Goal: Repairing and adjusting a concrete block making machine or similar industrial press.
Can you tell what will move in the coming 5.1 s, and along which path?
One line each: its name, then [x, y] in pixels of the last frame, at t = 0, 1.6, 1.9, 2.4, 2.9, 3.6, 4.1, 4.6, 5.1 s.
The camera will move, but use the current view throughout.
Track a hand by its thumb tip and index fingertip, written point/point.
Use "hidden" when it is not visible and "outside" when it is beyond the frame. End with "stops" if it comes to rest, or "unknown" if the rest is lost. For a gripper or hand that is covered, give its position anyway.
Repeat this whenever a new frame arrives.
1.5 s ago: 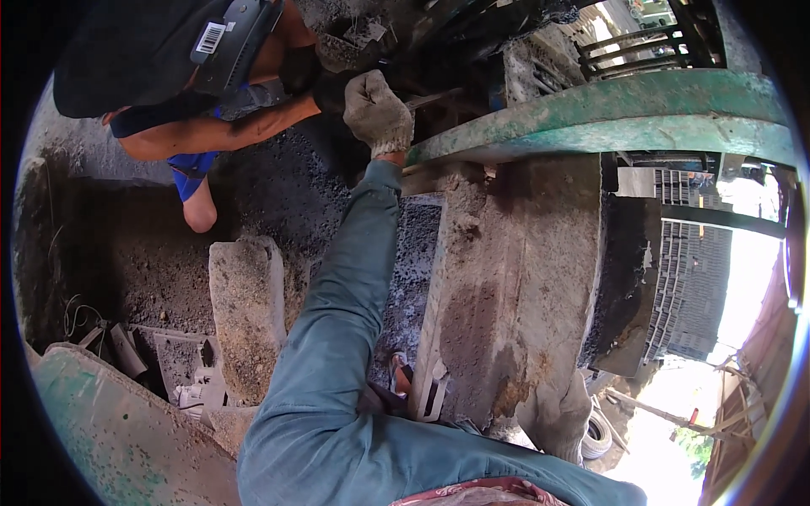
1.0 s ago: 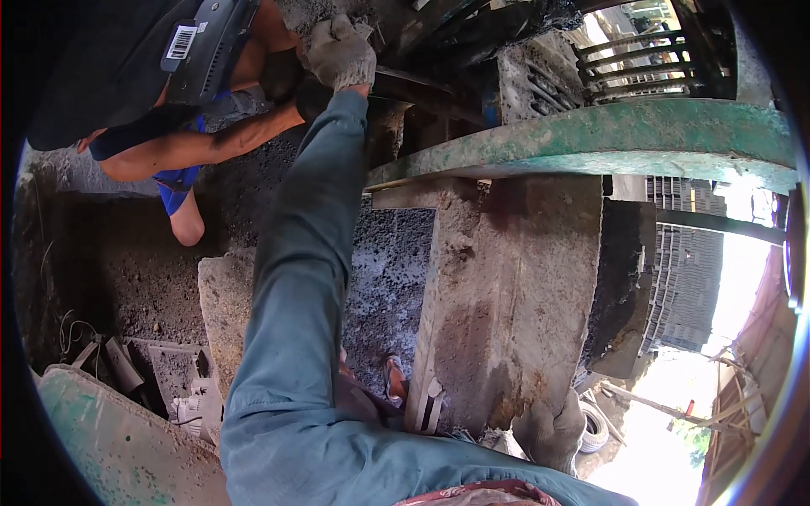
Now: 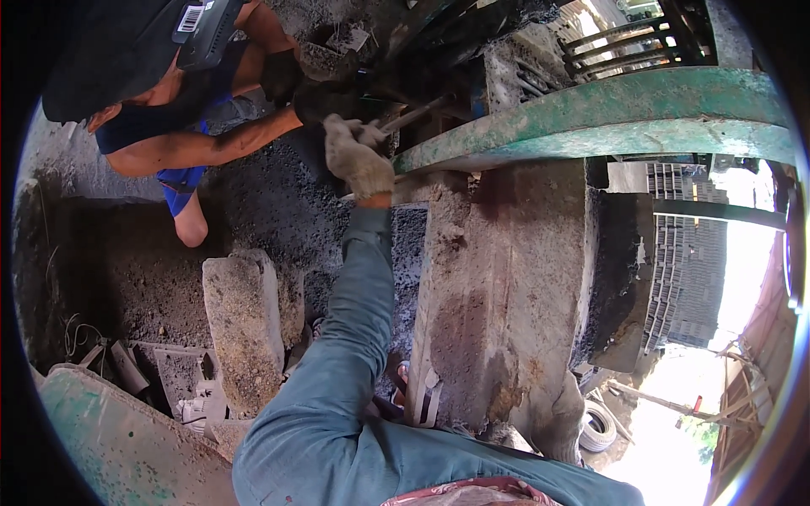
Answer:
long steel ring wrench: [402, 120] [386, 113] [404, 126] [418, 132] [410, 123] [400, 108] [386, 79] [394, 84] [406, 122]
left hand: [328, 117]/[353, 123] [328, 97]/[346, 106] [349, 114]/[364, 119] [386, 135]/[395, 138] [366, 106]/[378, 114] [359, 78]/[366, 88] [332, 22]/[331, 28] [307, 55]/[333, 66] [335, 120]/[363, 129]
right hand: [537, 392]/[546, 374] [538, 391]/[542, 370] [537, 391]/[541, 368] [540, 389]/[541, 368] [541, 388]/[541, 370] [538, 393]/[539, 382] [537, 396]/[537, 389] [539, 390]/[542, 370] [540, 391]/[545, 371]

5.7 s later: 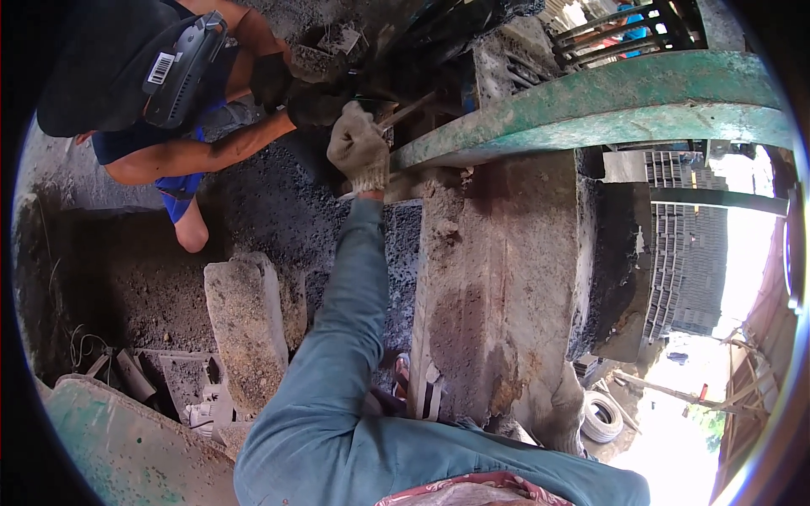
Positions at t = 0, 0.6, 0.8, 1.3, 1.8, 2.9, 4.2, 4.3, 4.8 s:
long steel ring wrench: [395, 118] [394, 112] [387, 101] [384, 81] [380, 99] [395, 112] [387, 112] [386, 120] [414, 130]
left hand: [356, 112]/[373, 117] [358, 93]/[368, 106] [347, 67]/[359, 84] [315, 37]/[332, 46] [300, 68]/[322, 80] [363, 88]/[370, 100] [303, 104]/[331, 111] [307, 123]/[335, 128] [379, 133]/[395, 141]

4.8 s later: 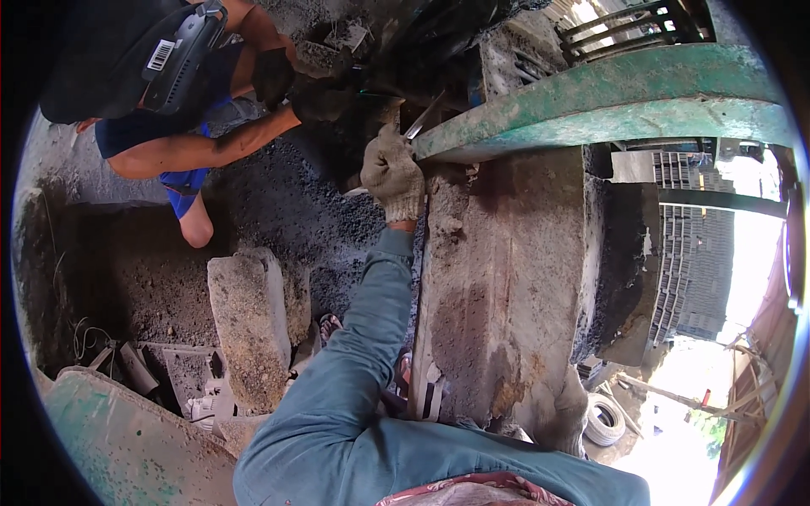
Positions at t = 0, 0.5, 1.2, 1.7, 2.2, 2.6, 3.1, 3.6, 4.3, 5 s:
long steel ring wrench: [416, 125] [412, 104] [386, 80] [398, 75] [399, 111] [406, 120] [401, 106] [391, 99] [380, 79] [388, 106]
left hand: [381, 128]/[398, 136] [369, 81]/[384, 91] [333, 29]/[347, 50] [321, 40]/[343, 59] [329, 102]/[353, 117] [367, 108]/[384, 125] [349, 74]/[368, 93] [339, 56]/[352, 78] [301, 41]/[325, 47] [304, 106]/[336, 111]

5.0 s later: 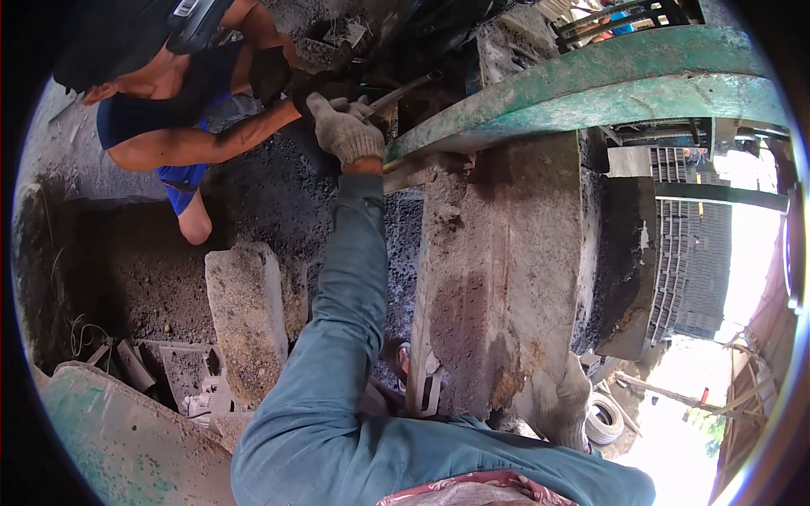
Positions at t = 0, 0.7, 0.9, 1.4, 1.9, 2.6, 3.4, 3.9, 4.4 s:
long steel ring wrench: [387, 99] [390, 106] [403, 115] [401, 110] [396, 99] [381, 81] [385, 73] [388, 82] [397, 88]
left hand: [305, 98]/[336, 103] [315, 105]/[350, 112] [343, 117]/[378, 129] [355, 96]/[379, 114] [354, 75]/[368, 80] [317, 50]/[339, 58] [320, 38]/[339, 43] [326, 37]/[349, 45] [331, 57]/[357, 66]
right hand: [541, 374]/[545, 352] [542, 374]/[546, 354] [537, 377]/[545, 354] [542, 376]/[546, 355] [536, 379]/[543, 353] [533, 384]/[542, 363] [545, 370]/[555, 349] [556, 366]/[571, 354] [552, 369]/[570, 348]

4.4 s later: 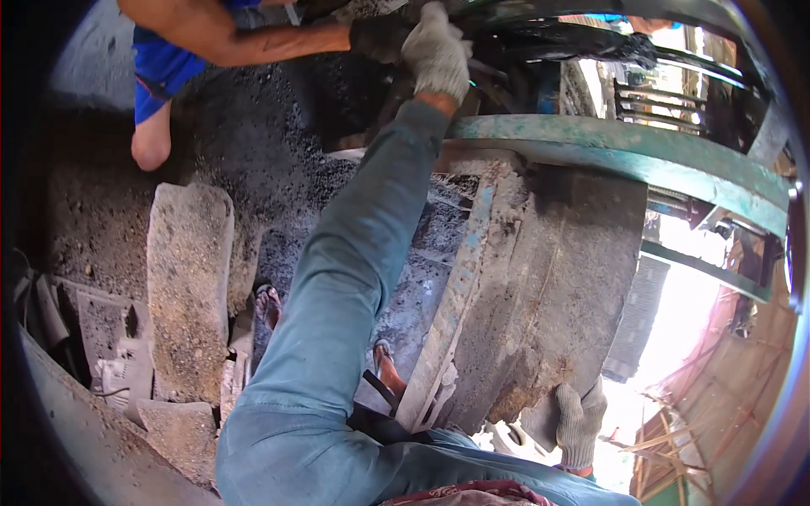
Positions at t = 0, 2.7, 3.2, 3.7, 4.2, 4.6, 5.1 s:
long steel ring wrench: [481, 68] [475, 54] [478, 81] [474, 100] [480, 90] [474, 87] [484, 98]
left hand: [429, 3]/[451, 26] outside [422, 34]/[438, 69] [444, 79]/[448, 104] [460, 68]/[449, 93] [448, 61]/[437, 85] [464, 95]/[447, 112]
right hand: [566, 386]/[576, 367] [551, 392]/[560, 369] [548, 397]/[557, 386] [550, 395]/[559, 377] [544, 397]/[552, 385] [535, 400]/[540, 387] [541, 393]/[545, 380]

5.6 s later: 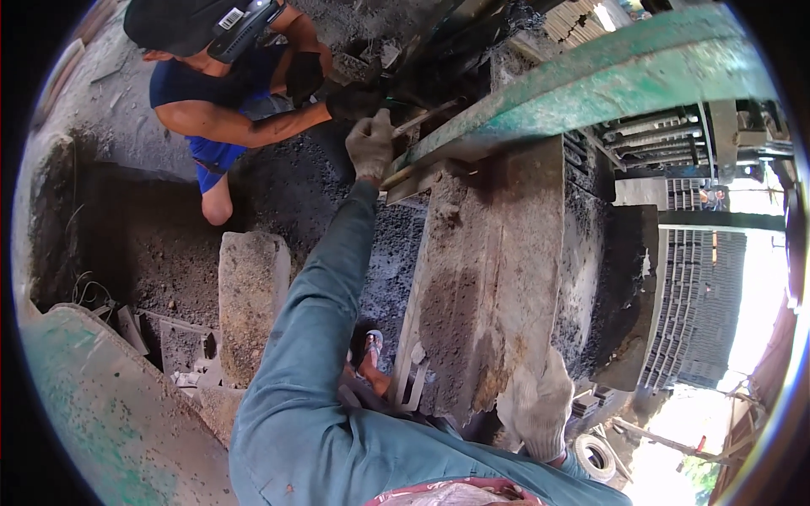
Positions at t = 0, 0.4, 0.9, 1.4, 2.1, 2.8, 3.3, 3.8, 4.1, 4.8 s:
left hand: [377, 111]/[376, 128] [379, 123]/[375, 125] [368, 119]/[387, 133] [388, 117]/[403, 138] [399, 108]/[402, 134] [395, 116]/[395, 130] [401, 105]/[399, 132] [403, 102]/[397, 126] [394, 101]/[387, 113] [394, 132]/[380, 127]
right hand: [524, 371]/[529, 349] [519, 365]/[527, 343] [524, 373]/[535, 352] [529, 372]/[535, 361] [519, 380]/[527, 366] [520, 372]/[526, 354] [517, 368]/[524, 350] [518, 366]/[528, 342] stops

